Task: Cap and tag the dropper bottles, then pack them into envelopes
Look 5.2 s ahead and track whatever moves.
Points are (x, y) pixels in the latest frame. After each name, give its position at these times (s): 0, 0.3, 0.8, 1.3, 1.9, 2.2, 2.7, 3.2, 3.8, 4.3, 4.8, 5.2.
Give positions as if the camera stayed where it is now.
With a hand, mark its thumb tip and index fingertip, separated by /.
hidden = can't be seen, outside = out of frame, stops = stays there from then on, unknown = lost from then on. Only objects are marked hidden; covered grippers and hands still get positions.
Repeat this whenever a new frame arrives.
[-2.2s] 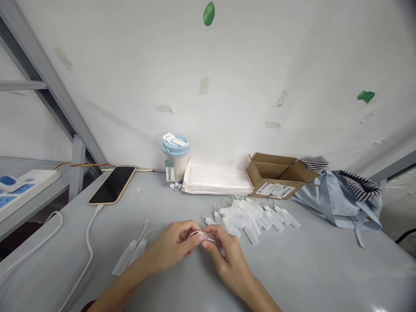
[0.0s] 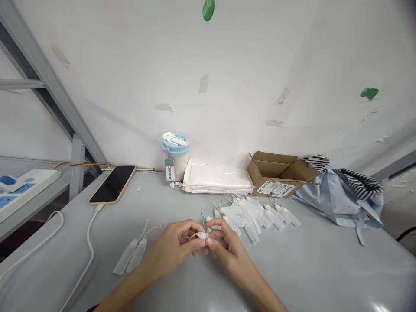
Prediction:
translucent dropper bottle with white cap: (209, 237) (209, 238) (208, 240) (210, 235) (208, 235) (214, 243) (213, 242) (225, 236) (257, 212) hidden hidden hidden
translucent dropper bottle with tether: (136, 256) (136, 256) (136, 256) (136, 256) (136, 256) (136, 256) (136, 256) (136, 256) (136, 256) (136, 256) (167, 242) (190, 232)
small white nozzle cap: hidden hidden hidden hidden hidden hidden hidden hidden (166, 192) (163, 199) (159, 192) (176, 206)
left hand: (205, 240)/(205, 241) (206, 241)/(207, 243) (207, 235)/(205, 252) (206, 236)/(206, 240) (206, 233)/(199, 252) (210, 248)/(200, 267) (210, 240)/(199, 265) (194, 223)/(198, 220) (173, 192)/(174, 186) (169, 200)/(167, 197) (167, 196)/(164, 193) (181, 207)/(181, 207)
right hand: (207, 235)/(206, 229) (206, 235)/(203, 231) (208, 234)/(205, 232) (212, 227)/(206, 236) (214, 232)/(207, 238) (224, 227)/(221, 249) (215, 232)/(218, 253) (227, 217)/(237, 238) (248, 204)/(249, 205) (145, 266)/(152, 279) unknown

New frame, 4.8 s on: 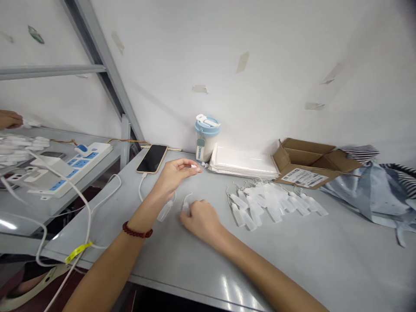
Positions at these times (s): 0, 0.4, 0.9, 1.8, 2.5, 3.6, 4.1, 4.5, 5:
translucent dropper bottle with tether: (199, 208) (219, 202) (231, 207) (233, 204) (238, 204) (235, 206) (238, 201) (240, 206) (240, 207)
small white nozzle cap: (194, 166) (209, 178) (221, 196) (225, 198) (231, 204) (229, 205) (231, 199) (231, 206) (232, 207)
left hand: (201, 170)/(197, 169) (214, 180)/(212, 180) (226, 196)/(224, 197) (228, 197)/(228, 199) (230, 198)/(225, 215) (229, 201)/(227, 214) (231, 201)/(230, 193) (229, 205)/(231, 211) (231, 208)/(231, 219)

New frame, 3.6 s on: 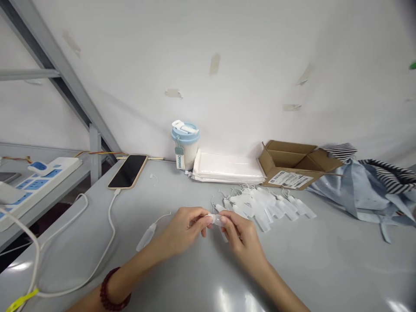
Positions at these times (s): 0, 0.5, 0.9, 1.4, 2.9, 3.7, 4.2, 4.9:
translucent dropper bottle with tether: (218, 220) (221, 214) (223, 219) (223, 221) (240, 207) hidden hidden hidden
translucent dropper bottle with tether: (146, 238) (146, 238) (146, 238) (146, 238) (146, 238) (146, 238) (171, 233) (211, 225)
left hand: (211, 214)/(211, 229) (213, 214)/(214, 203) (211, 220)/(215, 225) (213, 223)/(214, 236) (163, 196)/(163, 199) (150, 208)/(150, 216) unknown
right hand: (222, 215)/(216, 226) (226, 213)/(218, 212) (228, 216)/(219, 218) (229, 214)/(219, 221) (232, 215)/(236, 217) (229, 210)/(238, 215) (213, 231)/(216, 236) (214, 232)/(210, 215)

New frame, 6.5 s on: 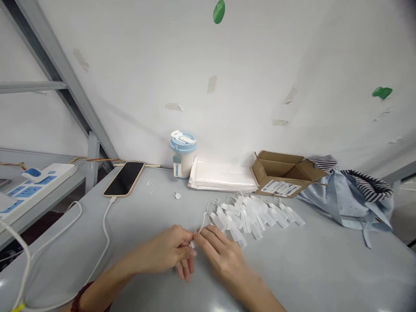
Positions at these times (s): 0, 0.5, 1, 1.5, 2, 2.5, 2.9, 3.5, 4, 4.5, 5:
translucent dropper bottle with tether: (197, 239) (204, 240) (208, 236) (207, 233) (212, 236) (223, 221) (221, 223) (212, 233) (213, 241) (210, 238) (235, 213)
small white nozzle cap: (192, 245) (197, 237) (199, 234) (201, 232) (204, 233) (214, 217) (212, 219) (203, 230) (206, 239) (204, 235) (227, 207)
small white nozzle cap: (177, 196) (177, 196) (177, 196) (177, 196) (177, 196) (176, 197) (172, 194) (165, 189) stops
left hand: (202, 250)/(194, 263) (199, 239)/(184, 260) (200, 228)/(188, 252) (203, 227)/(194, 250) (204, 229)/(193, 251) (191, 218)/(190, 206) (182, 209)/(178, 197) (204, 230)/(205, 239) (208, 233)/(199, 249) (205, 235)/(201, 245) (195, 222)/(200, 212)
right hand: (208, 243)/(193, 238) (215, 245)/(196, 231) (216, 244)/(204, 222) (214, 239)/(206, 227) (212, 239)/(209, 227) (219, 221)/(219, 217) (217, 224)/(217, 218) (210, 232)/(208, 235) (213, 228)/(210, 241) (210, 228)/(218, 251) (232, 213)/(230, 209)

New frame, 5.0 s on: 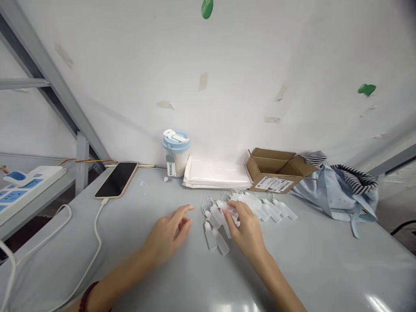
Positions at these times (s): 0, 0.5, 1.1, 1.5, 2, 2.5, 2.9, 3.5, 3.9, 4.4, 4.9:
translucent dropper bottle with tether: (229, 210) (225, 210) (218, 212) (216, 216) (215, 218) (214, 218) (215, 218) (213, 219) (212, 220) (209, 222) (211, 218)
small white nozzle cap: (222, 205) (217, 208) (210, 212) (208, 217) (207, 220) (205, 219) (207, 220) (205, 221) (205, 221) (201, 223) (204, 219)
left hand: (190, 220)/(194, 210) (187, 221)/(192, 217) (193, 219)/(198, 207) (190, 217)/(195, 217) (190, 214)/(191, 222) (193, 223)/(195, 231) (193, 225)/(194, 232) (192, 225)/(194, 233) (191, 226)/(194, 233) (191, 226)/(192, 234) (190, 222)/(193, 226)
right hand: (226, 211)/(224, 206) (228, 213)/(220, 210) (228, 212)/(221, 208) (226, 214)/(219, 211) (225, 214)/(218, 211) (224, 214)/(219, 212) (224, 214)/(219, 212) (223, 214)/(217, 213) (222, 217)/(216, 214) (220, 221)/(210, 220) (222, 217)/(213, 214)

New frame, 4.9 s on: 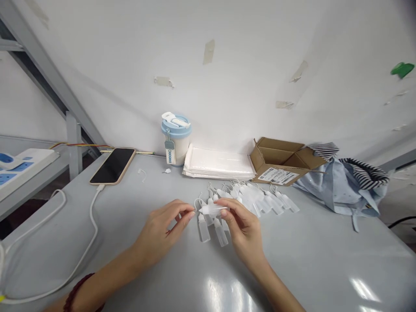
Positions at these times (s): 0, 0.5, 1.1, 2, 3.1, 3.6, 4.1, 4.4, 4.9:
translucent dropper bottle with tether: (212, 209) (203, 197) (190, 201) stops
small white nozzle cap: (204, 210) (197, 201) (186, 205) stops
translucent dropper bottle with white cap: hidden hidden hidden (214, 207) (212, 208) (212, 208) (211, 210) (209, 212) (207, 219)
left hand: (190, 212)/(193, 216) (182, 214)/(189, 217) (176, 203)/(176, 213) (186, 207)/(190, 196) (190, 212)/(193, 223) (190, 214)/(194, 223) (187, 216)/(191, 225) (186, 219)/(186, 232) (187, 223)/(182, 240)
right hand: (224, 208)/(215, 205) (222, 206)/(216, 200) (212, 214)/(209, 208) (226, 201)/(219, 202) (224, 203)/(219, 204) (225, 203)/(219, 204) (223, 205)/(218, 206) (221, 207)/(214, 207) (217, 211)/(208, 216)

